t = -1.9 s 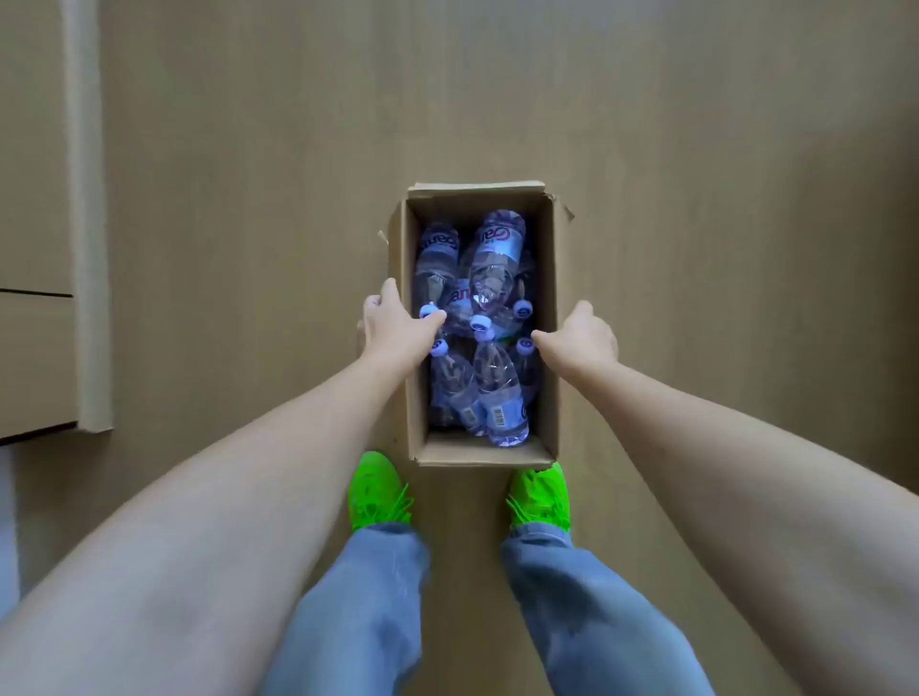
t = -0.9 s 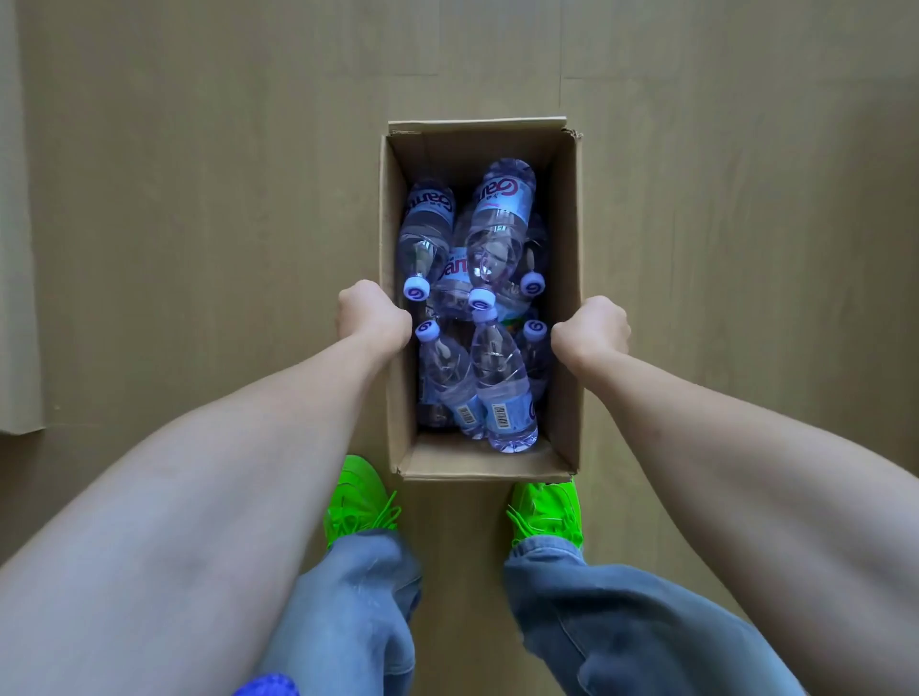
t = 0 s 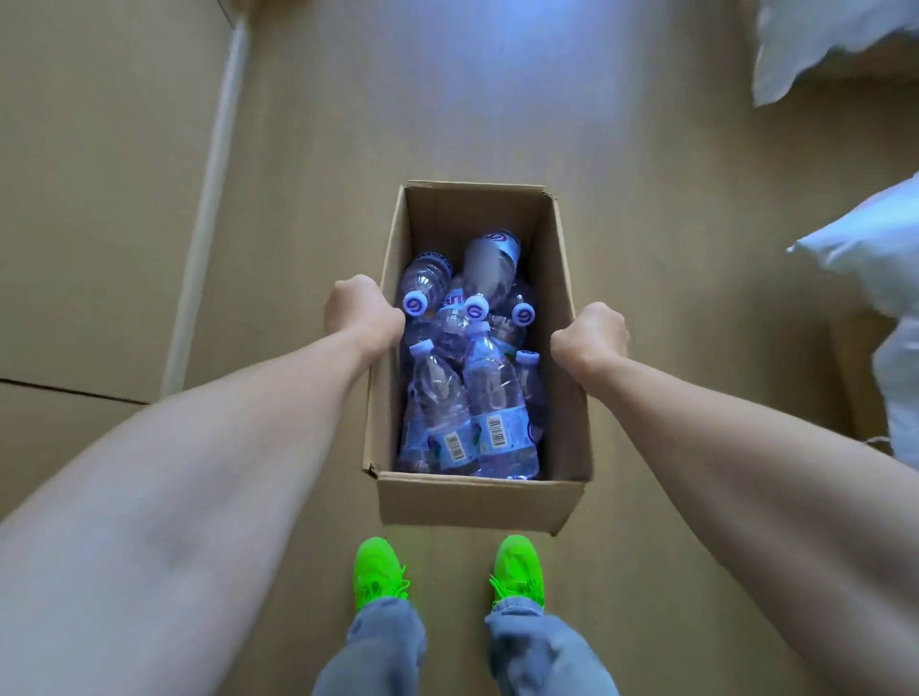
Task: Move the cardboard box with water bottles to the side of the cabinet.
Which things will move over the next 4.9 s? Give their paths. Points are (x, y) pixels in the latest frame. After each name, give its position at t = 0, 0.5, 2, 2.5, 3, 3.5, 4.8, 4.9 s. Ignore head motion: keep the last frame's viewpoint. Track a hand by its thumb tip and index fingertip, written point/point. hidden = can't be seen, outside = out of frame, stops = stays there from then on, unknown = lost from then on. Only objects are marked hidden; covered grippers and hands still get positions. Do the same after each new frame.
open cardboard box: (477, 352) hidden hidden outside outside outside outside outside

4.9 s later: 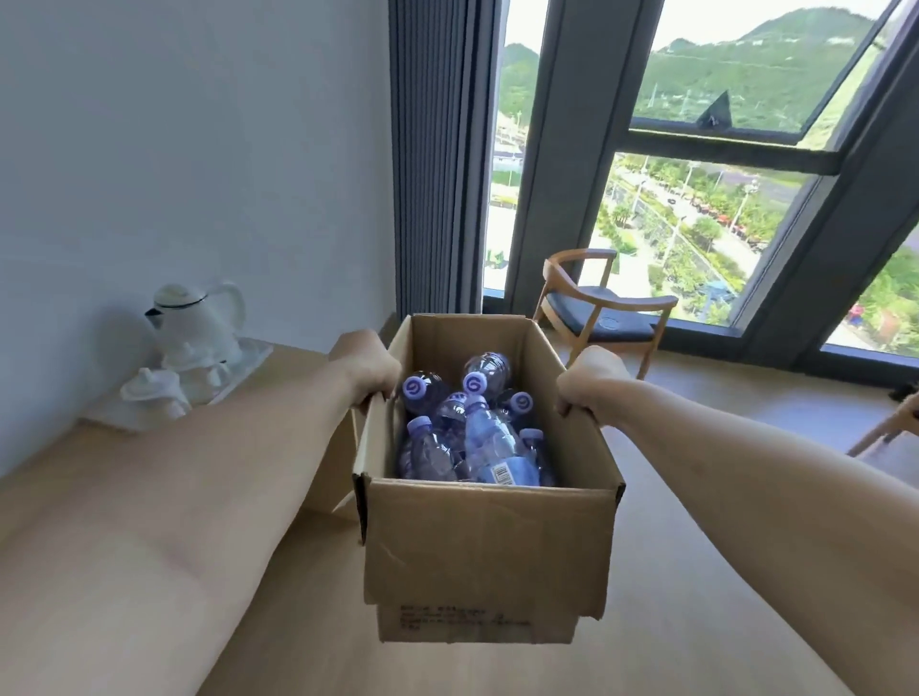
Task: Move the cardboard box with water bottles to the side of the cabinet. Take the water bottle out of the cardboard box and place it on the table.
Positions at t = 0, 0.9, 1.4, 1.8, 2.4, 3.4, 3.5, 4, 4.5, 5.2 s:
open cardboard box: (485, 476) (418, 524) (391, 580) (378, 611) (373, 622) stops
left hand: (385, 400)/(385, 388) (348, 552)/(348, 551) (343, 628)/(345, 628) (336, 663)/(338, 660) (349, 688)/(350, 684) (329, 560)/(307, 566) (329, 544)/(304, 546) (341, 475)/(320, 464) (354, 501)/(350, 478) (352, 591)/(353, 565)
right hand: (556, 413)/(567, 400) (450, 478)/(452, 478) (417, 536)/(419, 534) (398, 566)/(399, 565) (403, 583)/(404, 583) (376, 559)/(379, 543) (378, 548)/(384, 530) (376, 494)/(392, 471) (383, 538)/(413, 513) (386, 620)/(408, 597)

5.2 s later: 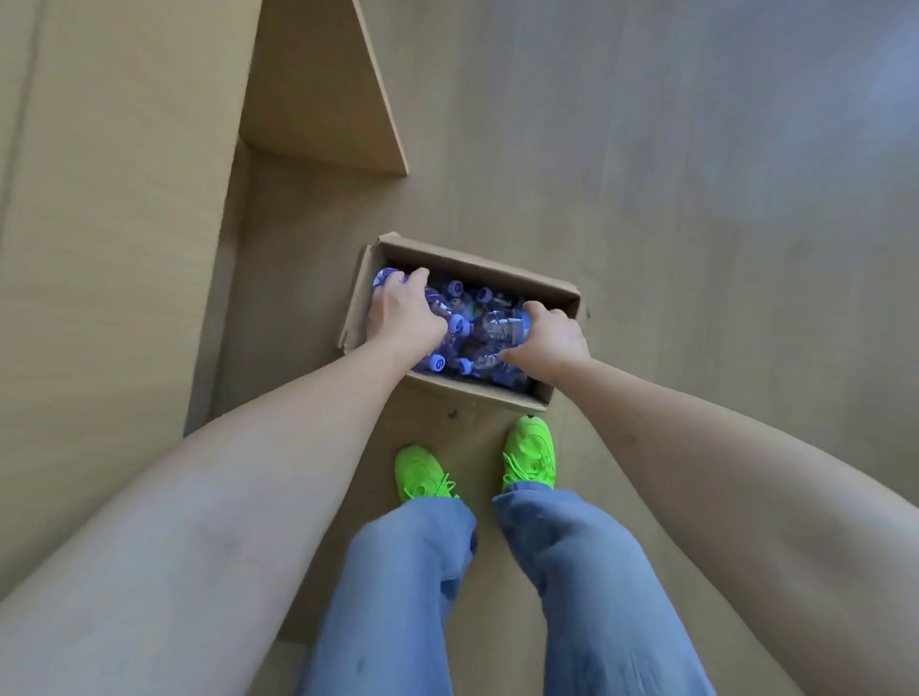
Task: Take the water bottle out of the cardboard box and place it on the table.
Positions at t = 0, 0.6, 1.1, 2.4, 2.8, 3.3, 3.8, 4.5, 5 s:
left hand: (433, 317)/(421, 270) (419, 321)/(436, 291) (429, 316)/(423, 281) unknown
right hand: (500, 352)/(526, 311) (505, 348)/(504, 310) (510, 342)/(515, 314) unknown

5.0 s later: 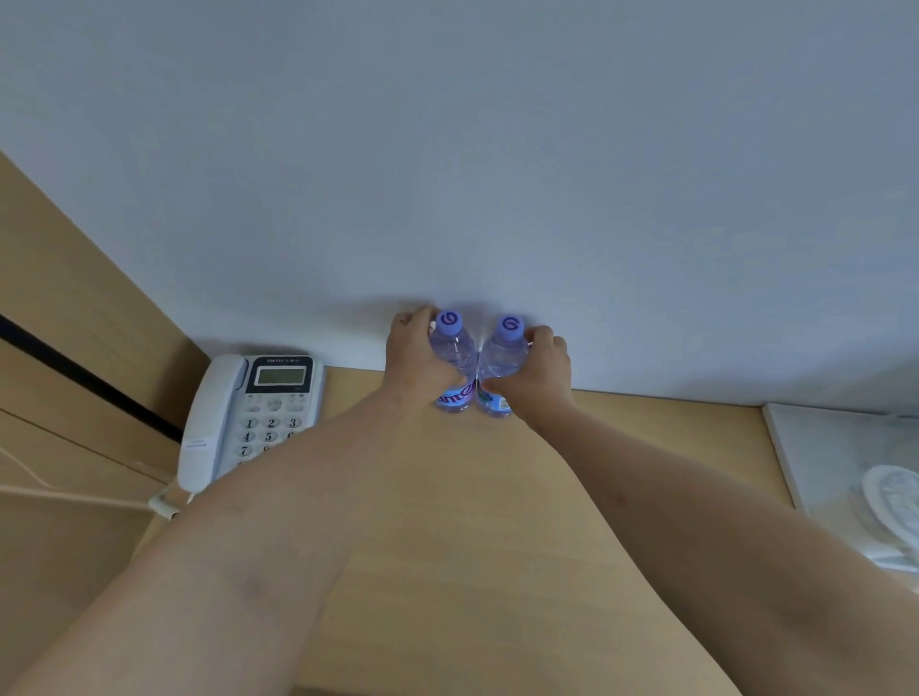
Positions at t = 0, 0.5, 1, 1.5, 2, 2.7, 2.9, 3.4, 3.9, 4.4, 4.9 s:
small water bottle with blue label: (501, 367) (513, 385) stops
left hand: (459, 374)/(441, 328) (460, 351)/(442, 296) (634, 486)/(644, 405) outside outside outside outside outside outside outside outside
right hand: (483, 385)/(521, 345) (524, 392)/(577, 342) (693, 562)/(804, 527) outside outside outside outside outside outside outside outside

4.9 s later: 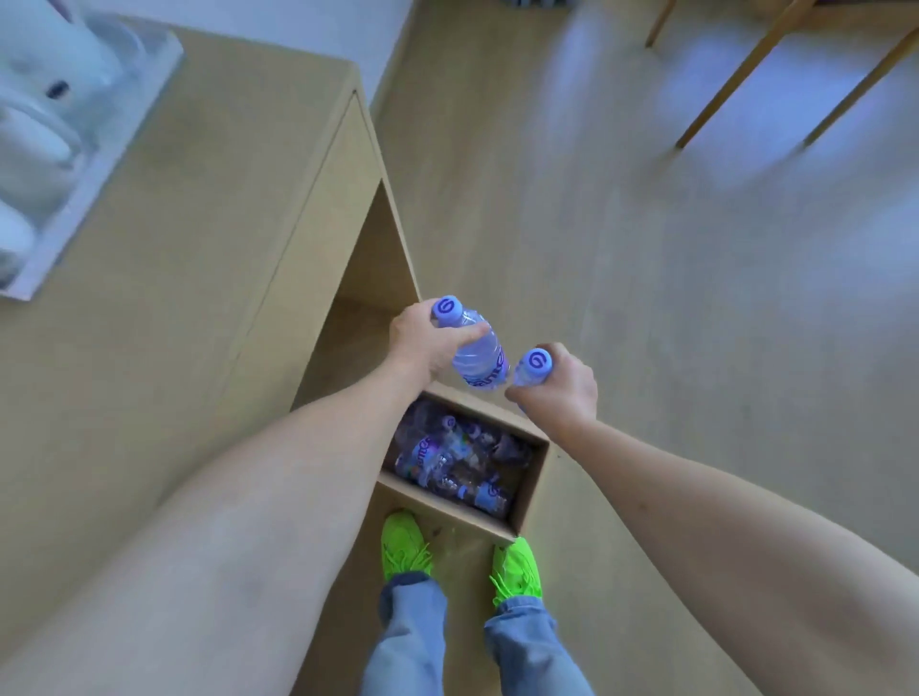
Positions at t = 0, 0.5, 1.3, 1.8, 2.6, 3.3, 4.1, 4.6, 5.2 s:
small water bottle with blue label: (472, 346) (450, 41) hidden outside outside outside stops
small water bottle with blue label: (530, 379) (573, 191) outside outside outside outside stops
left hand: (486, 329)/(466, 327) outside unknown
right hand: (512, 389)/(530, 370) (541, 177)/(587, 129) unknown

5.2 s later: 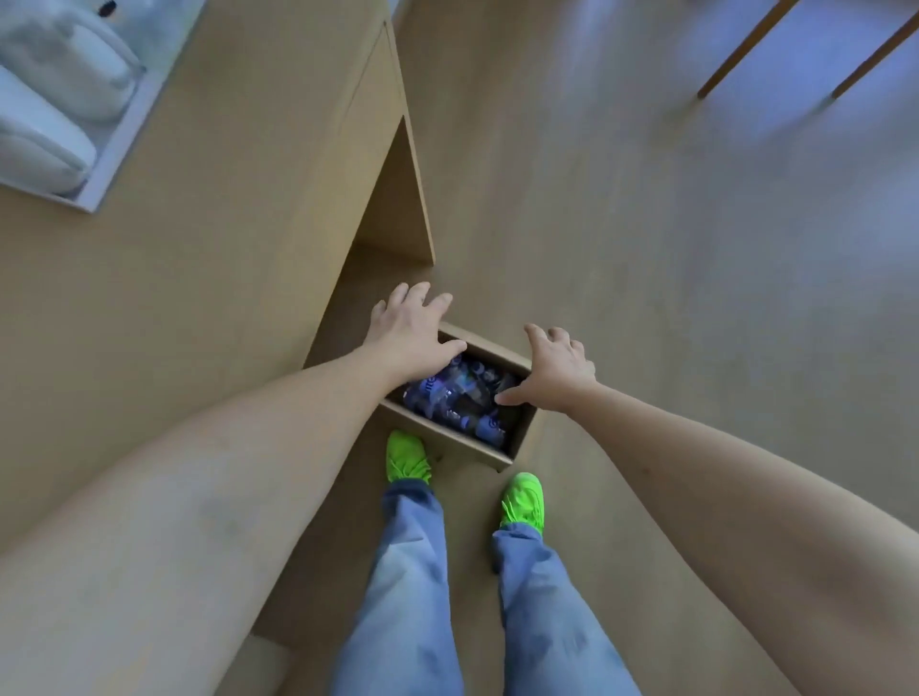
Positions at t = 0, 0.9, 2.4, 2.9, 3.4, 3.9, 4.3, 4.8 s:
tall water bottle with colorful label: hidden (434, 380) (445, 343) (455, 178) hidden hidden hidden hidden
small water bottle with colorful label: hidden (493, 378) (502, 370) (556, 248) outside hidden hidden outside
left hand: (462, 338)/(443, 291) (444, 369)/(422, 362) (467, 355)/(433, 331) (497, 201)/(433, 143) unknown
right hand: (495, 399)/(530, 325) (466, 401)/(494, 374) (492, 379)/(508, 365) (529, 251)/(566, 228) unknown

